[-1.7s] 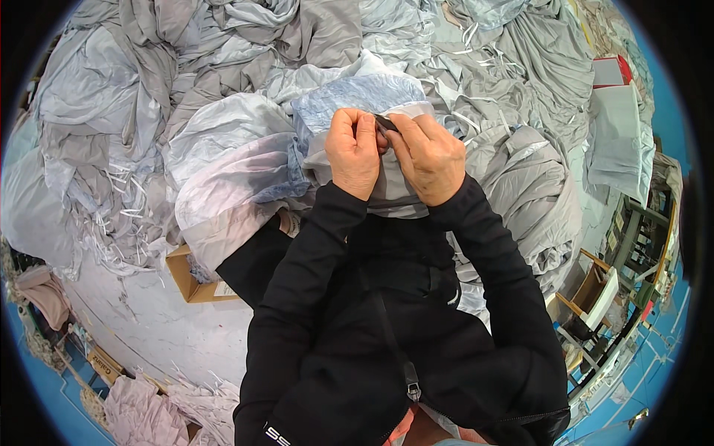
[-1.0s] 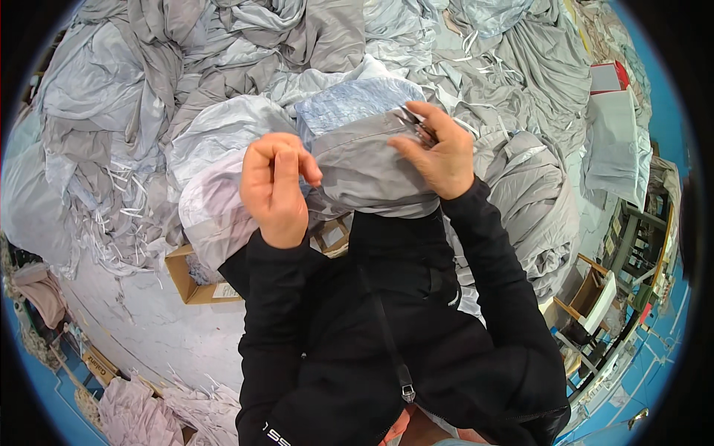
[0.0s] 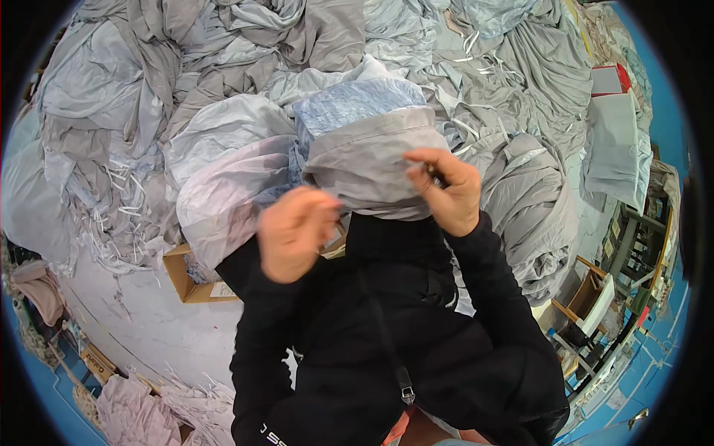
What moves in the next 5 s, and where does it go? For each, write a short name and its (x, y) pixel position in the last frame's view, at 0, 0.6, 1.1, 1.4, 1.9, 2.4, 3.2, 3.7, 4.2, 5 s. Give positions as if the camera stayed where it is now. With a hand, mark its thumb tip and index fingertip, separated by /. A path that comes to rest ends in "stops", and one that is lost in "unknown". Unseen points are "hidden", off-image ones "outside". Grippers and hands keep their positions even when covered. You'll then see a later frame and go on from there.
black thread snips: (435, 175) (429, 145) (407, 172) (435, 128) (427, 132) (419, 136) (405, 137) (404, 137) (403, 138) (419, 150)
left hand: (321, 201)/(331, 204) (324, 185)/(326, 162) (165, 283)/(176, 280) (172, 305)/(170, 302) (163, 257)/(158, 253) (384, 131)/(369, 118) (382, 133)/(378, 130) (386, 129)/(381, 129) (386, 133)/(381, 131) (384, 138)/(381, 137)
right hand: (406, 177)/(406, 156) (403, 144)/(412, 137) (386, 184)/(373, 159) (419, 138)/(409, 120) (452, 117)/(441, 102) (407, 139)/(409, 118) (402, 145)/(404, 126) (401, 143)/(402, 126) (400, 144)/(401, 126) (411, 155)/(414, 136)

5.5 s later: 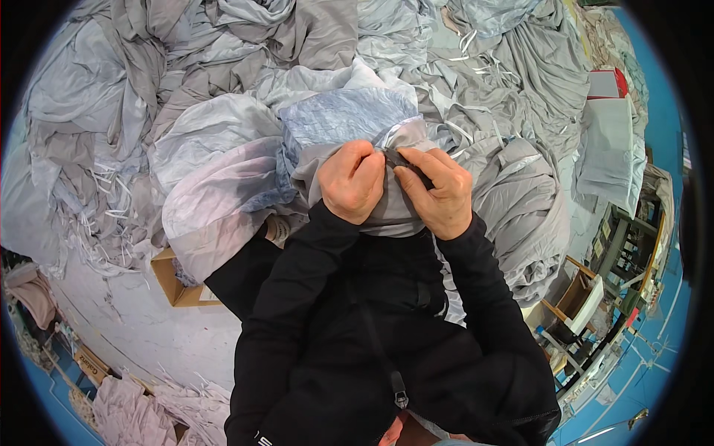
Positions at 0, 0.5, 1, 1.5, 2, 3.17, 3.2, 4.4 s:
black thread snips: (406, 164) (404, 164) (441, 140) (452, 154) (437, 128) (478, 202) (482, 203) (489, 189)
grey, blue and pink fabric cover: (317, 156) (317, 157) (328, 155) (330, 153) (332, 158) (355, 158) (353, 160) (326, 167)
left hand: (377, 154)/(382, 157) (378, 152)/(381, 157) (355, 133)/(351, 134) (317, 124)/(325, 142) (301, 192)/(292, 186) (284, 133)/(289, 117) (269, 145)/(273, 130) (382, 201)/(363, 199)
right hand: (402, 170)/(406, 151) (406, 169)/(408, 151) (439, 149)/(439, 134) (436, 146)/(436, 135) (421, 137)/(419, 123) (467, 193)/(469, 186) (470, 191)/(472, 185) (475, 183)/(478, 178)

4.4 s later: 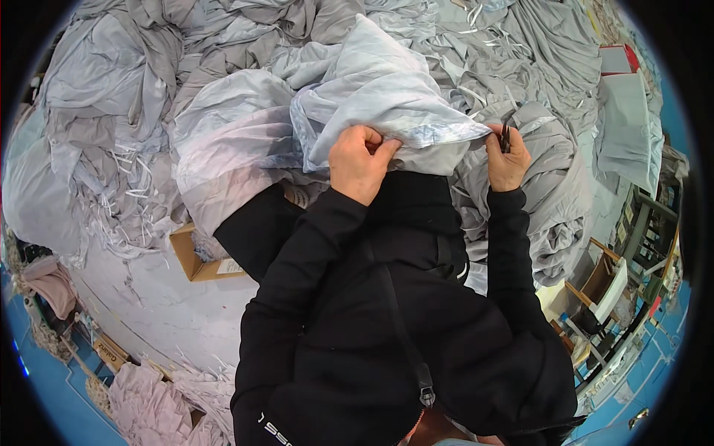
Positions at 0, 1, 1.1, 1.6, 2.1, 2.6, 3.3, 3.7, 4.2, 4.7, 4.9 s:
black thread snips: (504, 138) (397, 148) (397, 148) (396, 147) (492, 133) (467, 151) (482, 146) (452, 175) (467, 188) (524, 89) (511, 72)
grey, blue and pink fabric cover: (340, 120) (333, 124) (333, 124) (329, 124) (329, 124) (348, 118) (369, 107) (337, 118) (352, 121) (354, 118) (349, 114)
left hand: (395, 145)/(376, 144) (379, 153)/(378, 157) (379, 153)/(378, 157) (368, 160)/(366, 163) (180, 255)/(172, 257) (281, 186)/(265, 165) (318, 138)/(330, 121) (258, 134)/(259, 133) (257, 132)/(257, 133) (264, 115)/(267, 115) (269, 112)/(272, 115)
right hand: (489, 133)/(492, 128) (409, 157)/(400, 137) (409, 158)/(401, 138) (410, 153)/(401, 135) (475, 134)/(483, 116) (450, 153)/(458, 132) (478, 140)/(487, 134) (458, 177)/(455, 162) (472, 187)/(473, 170) (504, 84)/(505, 81) (491, 68)/(493, 66)

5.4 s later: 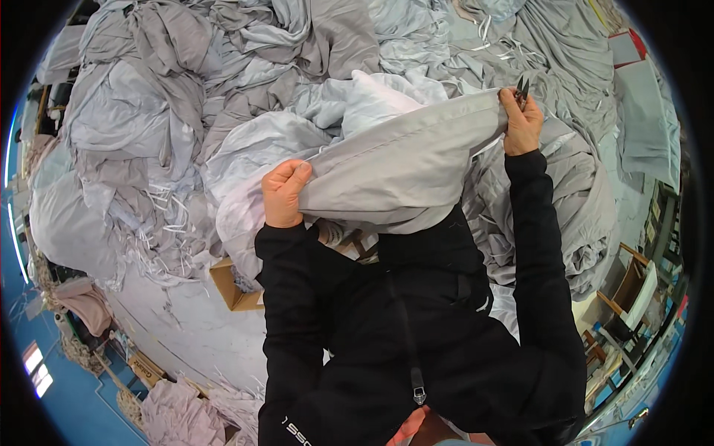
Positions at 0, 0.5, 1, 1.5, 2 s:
black thread snips: (521, 93) (520, 93) (521, 89) (440, 158) (590, 140)
grey, blue and pink fabric cover: (368, 162) (380, 158) (383, 161) (342, 176) (385, 178)
left hand: (305, 166)/(309, 168) (292, 170)/(296, 172) (302, 183)/(304, 182) (378, 196)/(376, 189) (340, 197)/(339, 185)
right hand: (502, 91)/(504, 88) (502, 91)/(501, 90) (508, 90)/(503, 92) (420, 180)/(419, 171) (565, 139)/(570, 133)

